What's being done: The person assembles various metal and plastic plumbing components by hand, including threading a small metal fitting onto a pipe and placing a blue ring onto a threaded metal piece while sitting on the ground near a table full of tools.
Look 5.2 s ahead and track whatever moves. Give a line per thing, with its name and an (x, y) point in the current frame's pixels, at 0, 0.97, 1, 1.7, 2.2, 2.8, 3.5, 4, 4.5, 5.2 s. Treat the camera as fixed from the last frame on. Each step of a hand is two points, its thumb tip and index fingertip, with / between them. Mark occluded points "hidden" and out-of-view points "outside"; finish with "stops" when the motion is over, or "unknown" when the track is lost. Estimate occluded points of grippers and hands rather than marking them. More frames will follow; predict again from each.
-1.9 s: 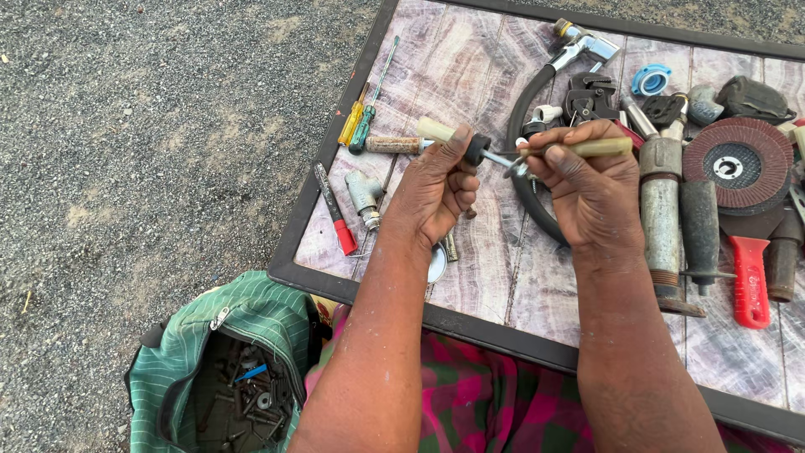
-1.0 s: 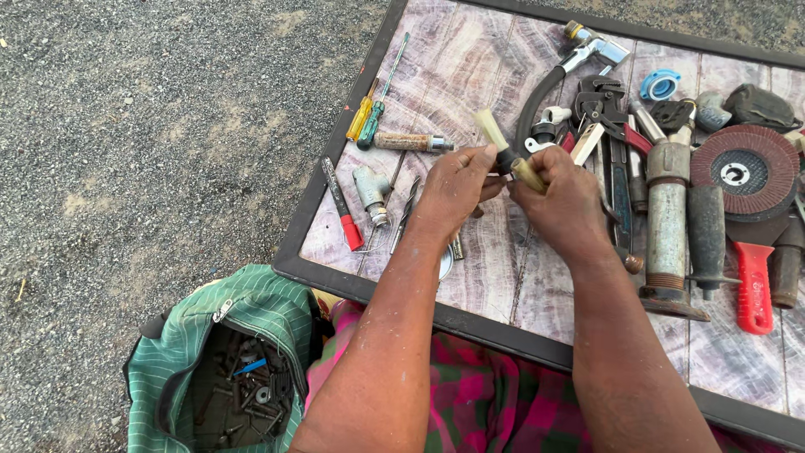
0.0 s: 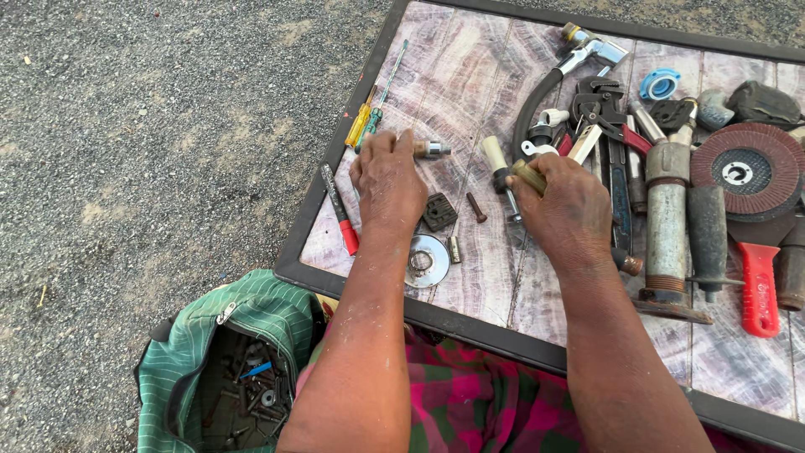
screwdriver with translucent pale yellow handle: (530, 176) (556, 159) (557, 159) (563, 154) (657, 144) (598, 156) (535, 172) (595, 158) (520, 177) (560, 157)
wooden handle with metal tip: (418, 148) (483, 157) (483, 155) (524, 140) (610, 121) (591, 131) stops
black square ribbed rubber pad: (438, 211) (438, 211) (438, 211) (438, 211) (438, 211) (438, 211) (438, 211) (438, 211) (450, 205) (467, 179)
left hand: (403, 167)/(407, 133) (478, 173)/(471, 133) (474, 166)/(467, 126) (485, 165)/(478, 136) (491, 208)/(493, 179) (494, 215)/(494, 194) (470, 193)/(469, 166) (438, 165)/(448, 156) (439, 208)/(454, 182) (461, 167)/(472, 144)
right hand: (507, 180)/(533, 180) (532, 166)/(520, 152) (533, 167)/(521, 152) (550, 153)/(543, 161) (634, 142)/(650, 156) (570, 149)/(590, 157) (518, 169)/(552, 158) (586, 145)/(587, 158) (493, 186)/(497, 172) (521, 174)/(538, 167)

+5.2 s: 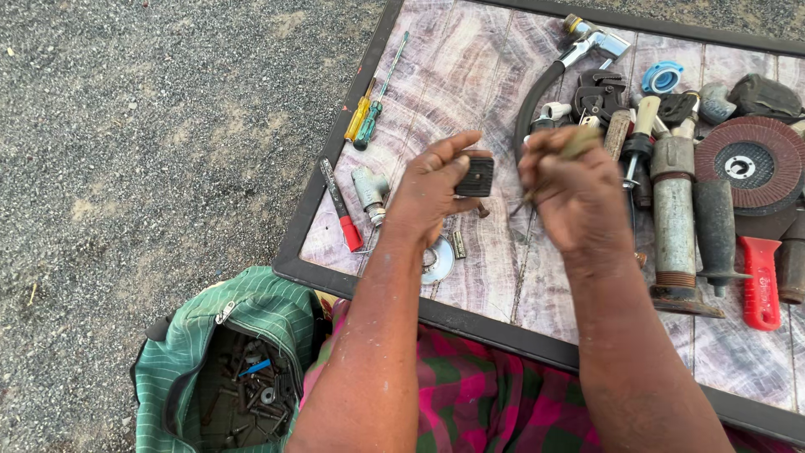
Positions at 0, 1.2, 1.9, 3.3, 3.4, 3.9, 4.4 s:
screwdriver with translucent pale yellow handle: (569, 154) (576, 158) (621, 146) (600, 150) (602, 150) (638, 170) (626, 172)
black square ribbed rubber pad: (474, 176) (501, 170) (515, 175) (503, 163) (505, 161) (514, 163) (514, 167)
left hand: (465, 163)/(477, 140) (506, 193)/(514, 138) (509, 203)/(529, 143) (508, 198)/(513, 134) (510, 196)/(514, 133) (503, 194)/(523, 126) (506, 198)/(523, 132)
right hand: (528, 171)/(546, 164) (519, 170)/(535, 158) (559, 157)/(573, 151) (550, 155)/(560, 150) (552, 157)/(563, 151) (572, 161)/(595, 162) (558, 164)/(586, 164)

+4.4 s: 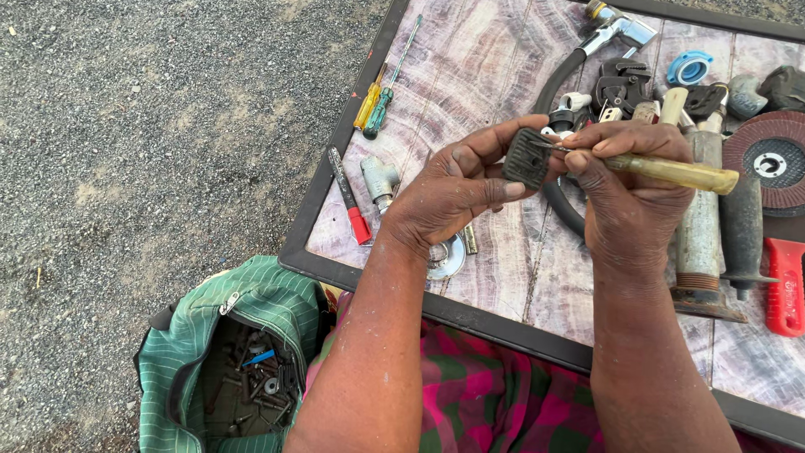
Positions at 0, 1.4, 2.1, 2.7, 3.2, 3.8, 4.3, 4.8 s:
screwdriver with translucent pale yellow handle: (649, 166) (693, 150) (633, 172) (634, 137) (686, 141) (659, 172) (654, 170) (644, 168)
black square ribbed rubber pad: (528, 159) (523, 167) (514, 167) (518, 181) (522, 181) (507, 172) (504, 170) (510, 181)
left hand: (519, 192)/(538, 122) (505, 197)/(539, 130) (501, 195)/(528, 132) (517, 213)/(538, 150) (498, 212)/(535, 149) (490, 177)/(527, 137) (474, 149)/(525, 146) (484, 149)/(535, 165)
right hand: (575, 157)/(606, 157) (637, 141)/(654, 142) (552, 170)/(589, 160) (571, 145)/(584, 140) (637, 144)/(639, 163) (577, 166)/(605, 160) (575, 175)/(596, 172) (568, 183)/(587, 177)

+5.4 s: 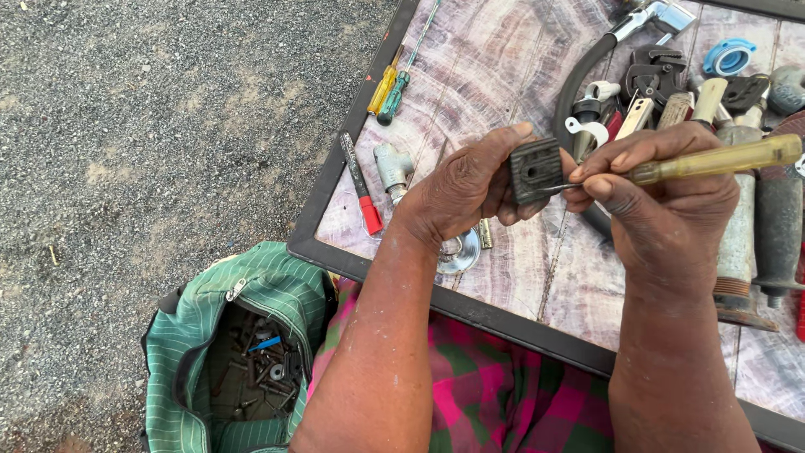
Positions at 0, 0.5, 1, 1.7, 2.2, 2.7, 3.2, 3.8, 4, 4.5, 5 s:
screwdriver with translucent pale yellow handle: (689, 165) (692, 168) (700, 168) (716, 178) (717, 176) (683, 213) (683, 139) (709, 141) (685, 149) (654, 148) (666, 131)
black square ribbed rubber pad: (537, 171) (546, 160) (552, 160) (556, 167) (564, 165) (554, 171) (553, 171) (522, 131) (533, 135) (561, 148) (534, 143)
left hand: (520, 120)/(564, 169) (516, 114)/(580, 151) (512, 112)/(579, 149) (528, 115)/(592, 161) (535, 123)/(589, 155) (544, 139)/(562, 145) (541, 119)/(579, 159) (501, 123)/(525, 105) (514, 128)/(534, 100) (544, 150)/(562, 114) (527, 147)/(537, 111)
right hand: (602, 178)/(630, 162) (608, 180)/(634, 172) (614, 177)/(639, 170) (644, 185)/(670, 173) (619, 159)/(664, 160) (585, 169)/(629, 170) (617, 140)/(627, 142) (639, 127)/(648, 129) (610, 135)/(622, 134) (576, 149)/(599, 138) (653, 130)/(659, 119)

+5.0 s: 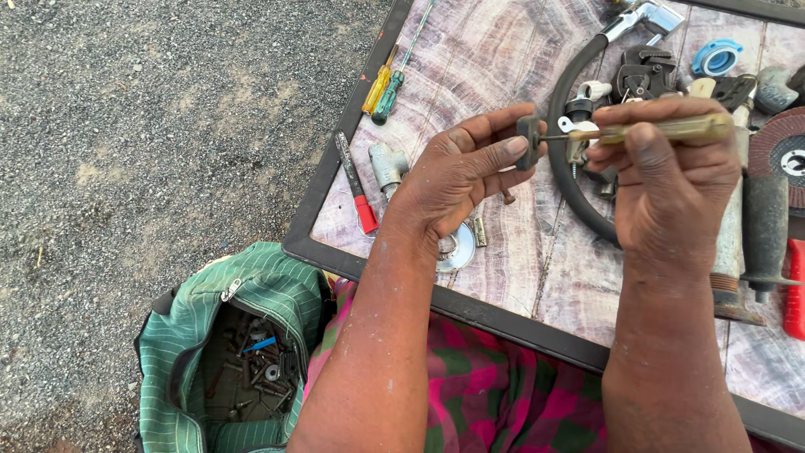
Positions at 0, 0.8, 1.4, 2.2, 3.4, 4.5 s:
screwdriver with translucent pale yellow handle: (654, 131) (629, 148) (651, 157) (764, 53) (458, 213) (609, 100)
black square ribbed rubber pad: (527, 142) (548, 153) (524, 137) (722, 50) (713, 104) (713, 104)
round chrome flange with center hole: (452, 247) (452, 247) (452, 247) (452, 247) (447, 246) (472, 151)
left hand: (519, 147)/(529, 112) (553, 181)/(568, 114) (518, 166)/(531, 109) (482, 129)/(470, 98) (426, 121)/(420, 99) (446, 102)/(498, 101)
right hand: (642, 130)/(648, 120) (634, 117)/(634, 135) (669, 104)/(663, 153) (724, 76)/(773, 71) (458, 229)/(456, 211) (601, 100)/(602, 84)

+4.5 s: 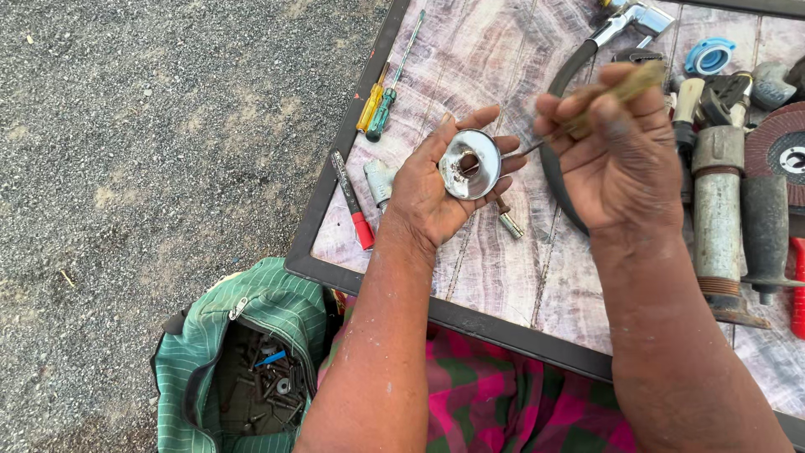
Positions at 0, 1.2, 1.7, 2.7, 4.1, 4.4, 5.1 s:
screwdriver with translucent pale yellow handle: (601, 109) (557, 136) (552, 181) (576, 176) (587, 154) (610, 116) (546, 135)
round chrome flange with center hole: (469, 164) (462, 169) (443, 147) (456, 150) (475, 157) (484, 150) (507, 157)
left hand: (442, 115)/(494, 111) (418, 111)/(490, 129) (384, 105)/(452, 100) (402, 116)/(458, 116) (447, 122)/(477, 115) (480, 132)/(491, 128) (457, 136)/(451, 117)
right hand: (593, 109)/(593, 93) (518, 158)/(533, 130) (516, 201)/(545, 206) (541, 195)/(573, 200) (548, 183)/(569, 173) (579, 121)/(597, 106) (510, 159)/(514, 132)

